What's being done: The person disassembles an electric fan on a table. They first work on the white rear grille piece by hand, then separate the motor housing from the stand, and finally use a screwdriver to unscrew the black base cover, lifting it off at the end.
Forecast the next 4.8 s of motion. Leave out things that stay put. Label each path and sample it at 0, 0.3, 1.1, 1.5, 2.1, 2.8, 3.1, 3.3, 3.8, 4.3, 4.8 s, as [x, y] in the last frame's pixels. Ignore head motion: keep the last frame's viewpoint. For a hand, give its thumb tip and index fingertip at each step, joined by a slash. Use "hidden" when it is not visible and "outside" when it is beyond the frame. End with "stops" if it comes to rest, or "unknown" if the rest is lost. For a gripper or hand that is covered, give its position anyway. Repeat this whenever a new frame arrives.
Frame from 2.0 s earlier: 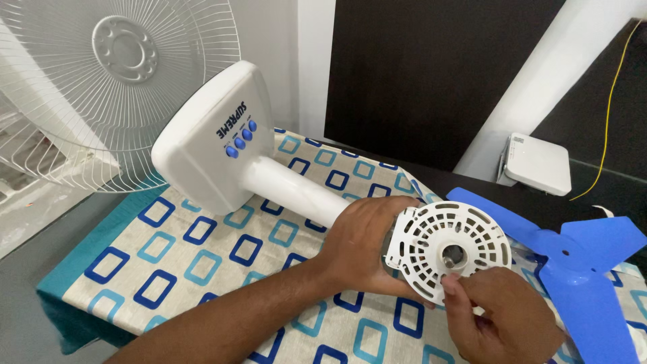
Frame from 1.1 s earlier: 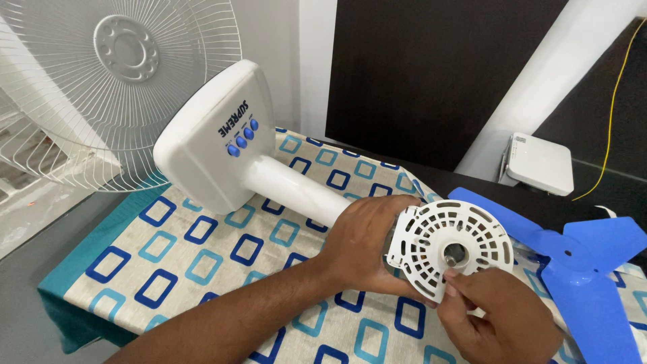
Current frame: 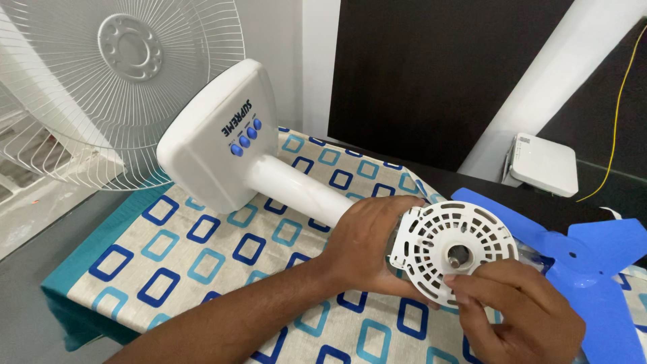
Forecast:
round white slotted motor grille: [458, 254] [457, 253] [458, 255] [459, 255] [458, 253] [464, 250] [468, 227] [468, 232] [465, 244] stops
thin blue metal blade tool: [443, 279] hidden hidden hidden [465, 284] [443, 223] [448, 200] [451, 210] [445, 230] [440, 228] [440, 232]
left hand: [432, 302]/[419, 207] [433, 297]/[418, 206] [432, 302]/[418, 207] [433, 300]/[420, 207] [432, 303]/[419, 207] [439, 305]/[425, 202] [445, 284]/[424, 194] [447, 291]/[428, 196] [444, 299]/[426, 196] [442, 299]/[427, 200] [444, 301]/[429, 202]
right hand: [464, 293]/[462, 283] [451, 297]/[452, 289] [459, 293]/[459, 286] [453, 287]/[459, 284] [483, 301]/[494, 286] [465, 225]/[466, 212] [459, 186]/[454, 179] [463, 195]/[455, 187] [456, 232]/[451, 216] [453, 224]/[447, 211] [452, 238]/[449, 224]

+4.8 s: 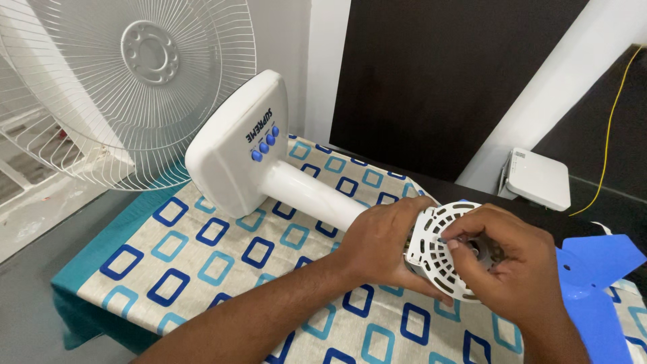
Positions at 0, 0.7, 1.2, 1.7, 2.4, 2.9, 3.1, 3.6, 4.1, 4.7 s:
right hand: [455, 246]/[451, 232] [449, 237]/[454, 231] [455, 234]/[455, 224] [450, 241]/[454, 236] [443, 237]/[452, 236] [445, 241]/[446, 235] [455, 248]/[450, 240] [459, 238]/[452, 232] stops

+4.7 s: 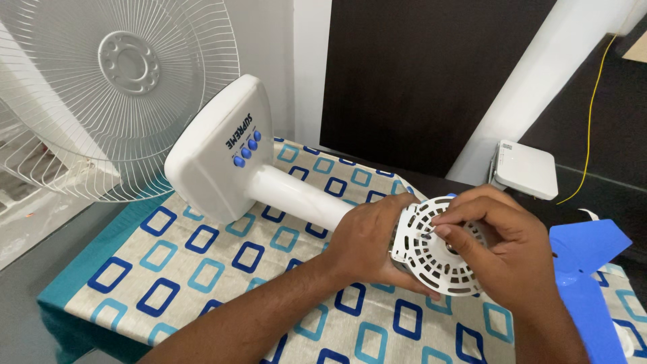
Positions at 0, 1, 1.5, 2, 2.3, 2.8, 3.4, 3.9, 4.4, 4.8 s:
right hand: [440, 232]/[440, 220] [441, 229]/[444, 222] [437, 231]/[441, 228] [439, 231]/[444, 227] [433, 232]/[440, 227] [431, 233]/[436, 227] [438, 245]/[434, 234] [444, 234]/[438, 221] stops

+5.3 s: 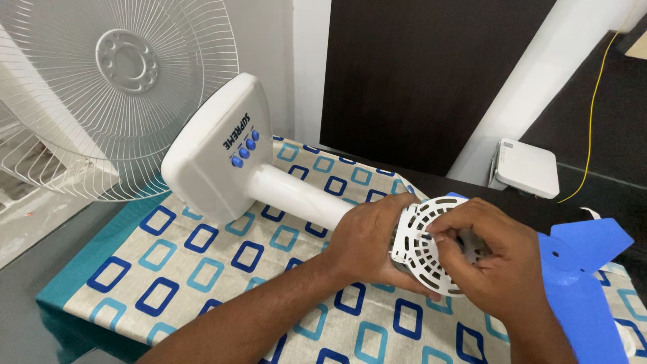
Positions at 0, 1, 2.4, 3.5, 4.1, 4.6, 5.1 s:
right hand: [442, 239]/[437, 226] [451, 228]/[443, 222] [441, 243]/[442, 231] [444, 244]/[450, 236] [440, 235]/[447, 227] [440, 242]/[446, 232] [446, 230]/[451, 224]

